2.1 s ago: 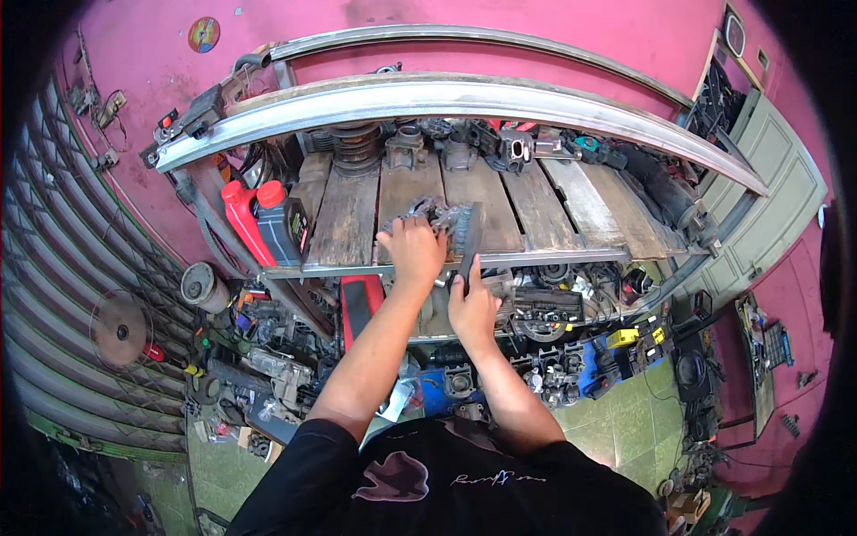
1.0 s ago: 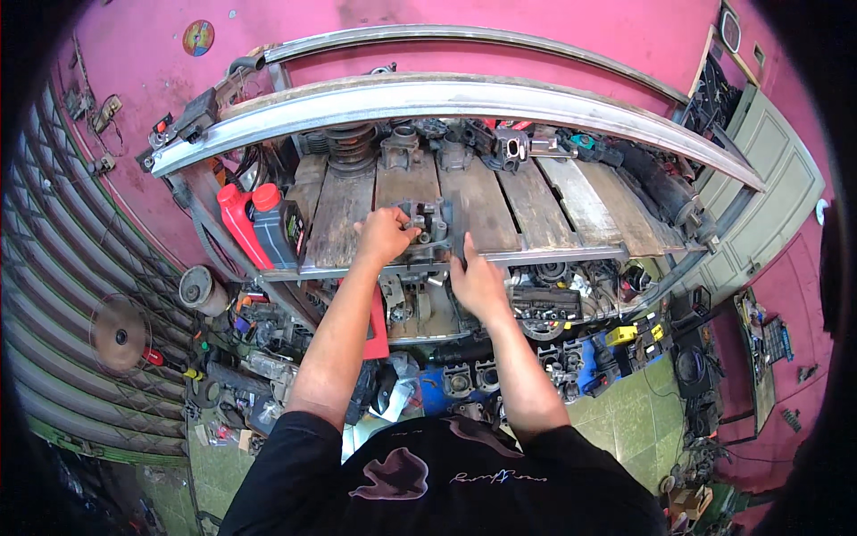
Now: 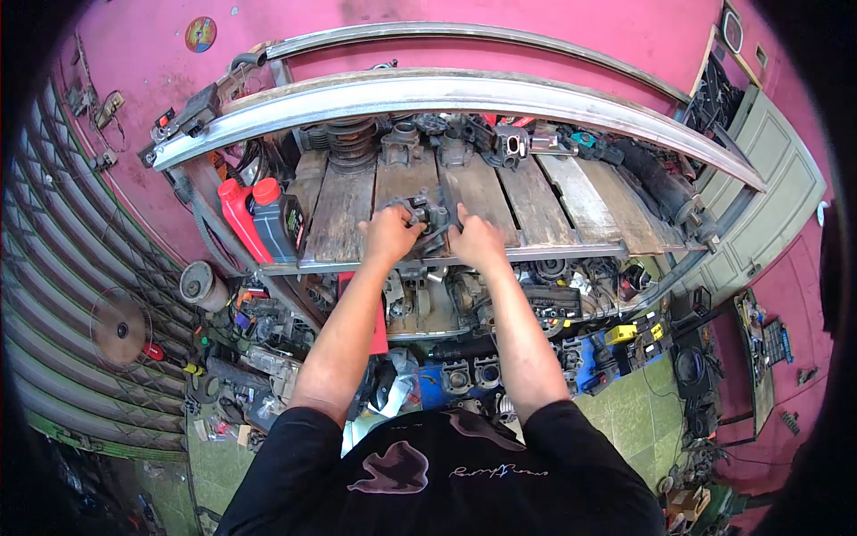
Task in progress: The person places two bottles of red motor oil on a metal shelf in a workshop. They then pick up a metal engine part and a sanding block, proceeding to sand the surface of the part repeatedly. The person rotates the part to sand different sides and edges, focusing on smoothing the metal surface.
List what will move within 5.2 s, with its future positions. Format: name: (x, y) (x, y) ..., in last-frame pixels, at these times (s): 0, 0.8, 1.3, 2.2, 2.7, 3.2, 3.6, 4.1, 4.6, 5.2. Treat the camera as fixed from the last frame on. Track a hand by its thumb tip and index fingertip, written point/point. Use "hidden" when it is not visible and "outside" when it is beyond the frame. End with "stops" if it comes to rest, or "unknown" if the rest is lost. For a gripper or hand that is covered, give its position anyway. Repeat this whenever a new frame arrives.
dark long-handled wire brush: (454, 209) (453, 222) (447, 216) (424, 194) (407, 193) (399, 189) (490, 211) (452, 220) (452, 220) (467, 236)
left hand: (421, 228)/(408, 224) (405, 219)/(394, 214) (405, 220)/(395, 212) (405, 222)/(394, 212) (401, 231)/(388, 214) (400, 234)/(383, 219) (397, 264)/(367, 232) (396, 254)/(373, 238) (400, 280)/(379, 220) (395, 247)/(384, 206)
right hand: (451, 230)/(463, 206) (450, 245)/(463, 215) (451, 242)/(462, 212) (436, 216)/(443, 186) (421, 221)/(430, 191) (422, 212)/(426, 184) (490, 235)/(506, 213) (436, 271)/(442, 226) (440, 261)/(445, 218) (471, 250)/(480, 233)

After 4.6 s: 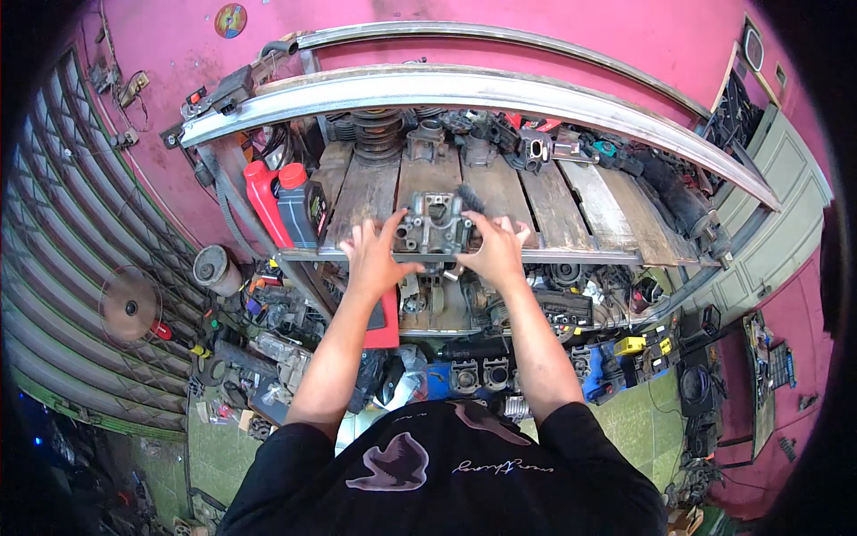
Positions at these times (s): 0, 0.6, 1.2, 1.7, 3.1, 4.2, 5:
metal engine cylinder head: (434, 225) (435, 216) (436, 209) (434, 208) (434, 206) (435, 199) (436, 199)
dark long-handled wire brush: (475, 206) (489, 232) (501, 230) (468, 198) (431, 200) (431, 183) (470, 193)
left hand: (419, 272)/(402, 212) (416, 240)/(408, 199) (421, 235)/(409, 194) (423, 236)/(412, 194) (421, 232)/(412, 192) stops
right hand: (460, 257)/(467, 215) (490, 249)/(500, 233) (501, 260)/(521, 237) (474, 239)/(488, 209) (443, 260)/(458, 223) (449, 240)/(464, 207) (475, 243)/(489, 212)

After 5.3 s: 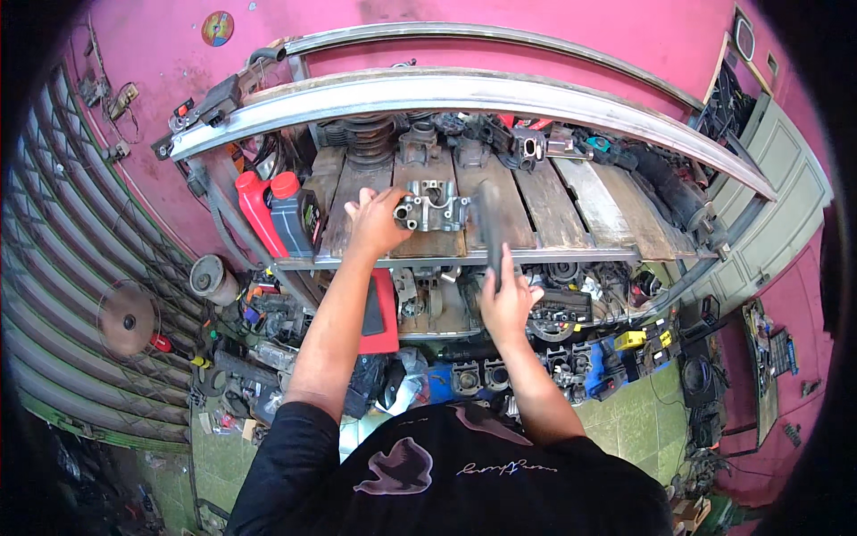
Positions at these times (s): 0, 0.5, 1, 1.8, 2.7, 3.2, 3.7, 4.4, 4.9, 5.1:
metal engine cylinder head: (433, 209) (427, 227) (424, 233) (447, 227) (444, 215) (437, 231) (435, 219) stops
dark long-handled wire brush: (493, 234) (498, 215) (496, 220) (496, 220) (497, 219) (515, 230) (464, 231) (444, 201) (442, 214) (444, 233)
left hand: (406, 235)/(406, 198) (398, 257)/(404, 225) (424, 282)/(422, 238) (425, 254)/(431, 211) (426, 243)/(425, 196) (420, 258)/(421, 214) (419, 247)/(417, 200) stops
right hand: (489, 274)/(508, 244) (499, 243)/(501, 221) (465, 253)/(453, 217) (482, 251)/(503, 210) (504, 230)/(507, 222) (509, 247)/(527, 246) (457, 277)/(474, 245) (447, 251)/(457, 211) (442, 267)/(454, 227) (448, 280)/(460, 243)

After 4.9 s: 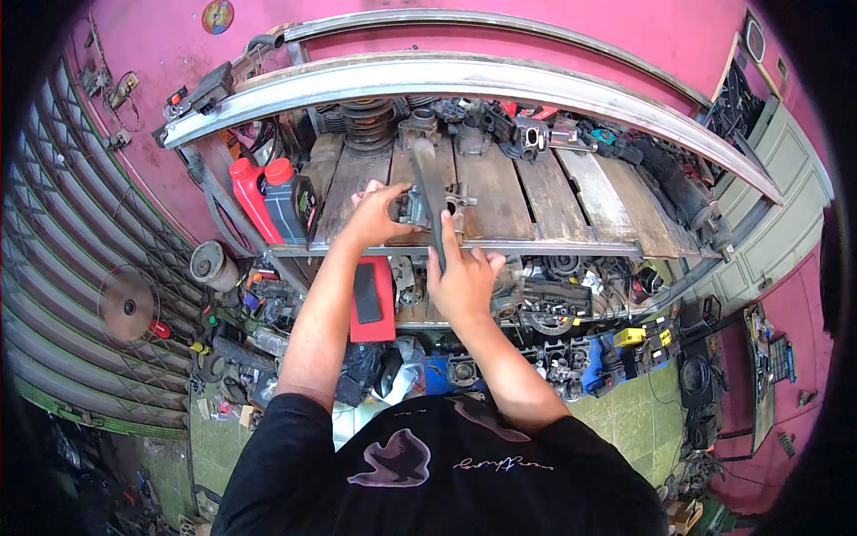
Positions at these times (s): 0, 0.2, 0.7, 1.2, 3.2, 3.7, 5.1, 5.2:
dark long-handled wire brush: (433, 201) (435, 221) (477, 223) (477, 233) (475, 213) (486, 226) (458, 211) (451, 210)
right hand: (436, 256)/(449, 215) (442, 269)/(455, 232) (464, 273)/(486, 241) (456, 274)/(485, 247) (467, 230)/(488, 198) (500, 262)/(510, 241) (483, 224)/(503, 194) (486, 225)/(496, 195)

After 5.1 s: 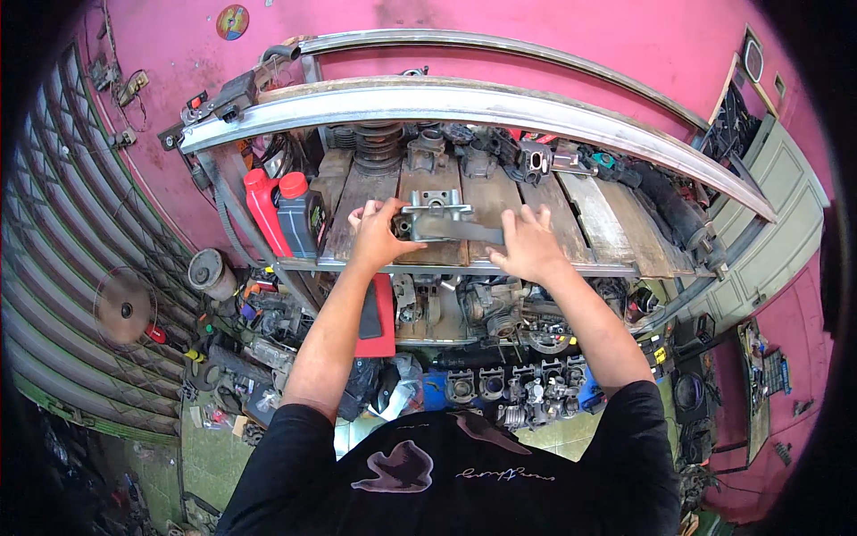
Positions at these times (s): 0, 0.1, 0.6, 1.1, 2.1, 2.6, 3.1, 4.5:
metal engine cylinder head: (433, 217) (432, 216) (432, 217) (432, 217) (429, 212) (428, 227) (408, 237) (425, 224)
dark long-handled wire brush: (466, 232) (460, 231) (453, 222) (481, 225) (491, 236) (500, 223) (518, 253) (497, 234)
left hand: (421, 248)/(404, 206) (421, 248)/(404, 206) (419, 247)/(402, 205) (418, 245)/(402, 205) (422, 240)/(402, 204) (415, 257)/(394, 222) (389, 269)/(371, 232) (411, 254)/(399, 215)
right hand: (490, 245)/(509, 217) (492, 246)/(503, 217) (487, 240)/(488, 214) (509, 242)/(507, 221) (495, 262)/(511, 250) (507, 244)/(517, 228) (451, 249)/(440, 215) (516, 263)/(522, 247)

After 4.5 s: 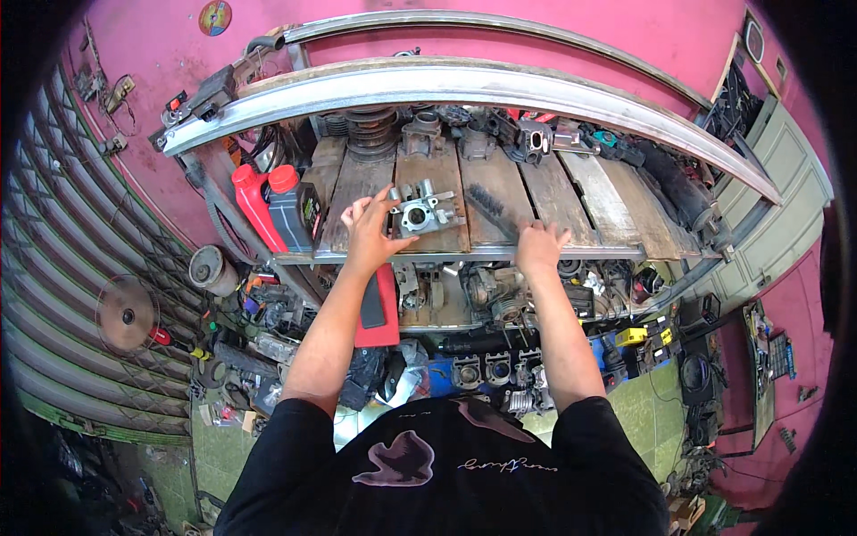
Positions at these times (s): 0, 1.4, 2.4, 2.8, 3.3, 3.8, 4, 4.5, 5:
metal engine cylinder head: (423, 212) (431, 203) (427, 205) (424, 208) (435, 196) (430, 221) (421, 218) stops
dark long-handled wire brush: (498, 218) (437, 233) (435, 265) (474, 233) (502, 215) (473, 203) (475, 208) (480, 218) (485, 227)
left hand: (410, 243)/(396, 203) (414, 230)/(405, 193) (411, 235)/(399, 196) (414, 236)/(400, 197) (425, 225)/(407, 184) (413, 207)/(394, 194) (401, 201)/(385, 193) (416, 255)/(398, 193) (414, 255)/(397, 195)
right hand: (519, 248)/(524, 231) (445, 276)/(451, 276) (453, 302)/(463, 298) (485, 272)/(484, 274) (512, 237)/(519, 243) (472, 246)/(477, 194) (452, 256)/(447, 194) (452, 250)/(451, 196) (499, 254)/(509, 234)

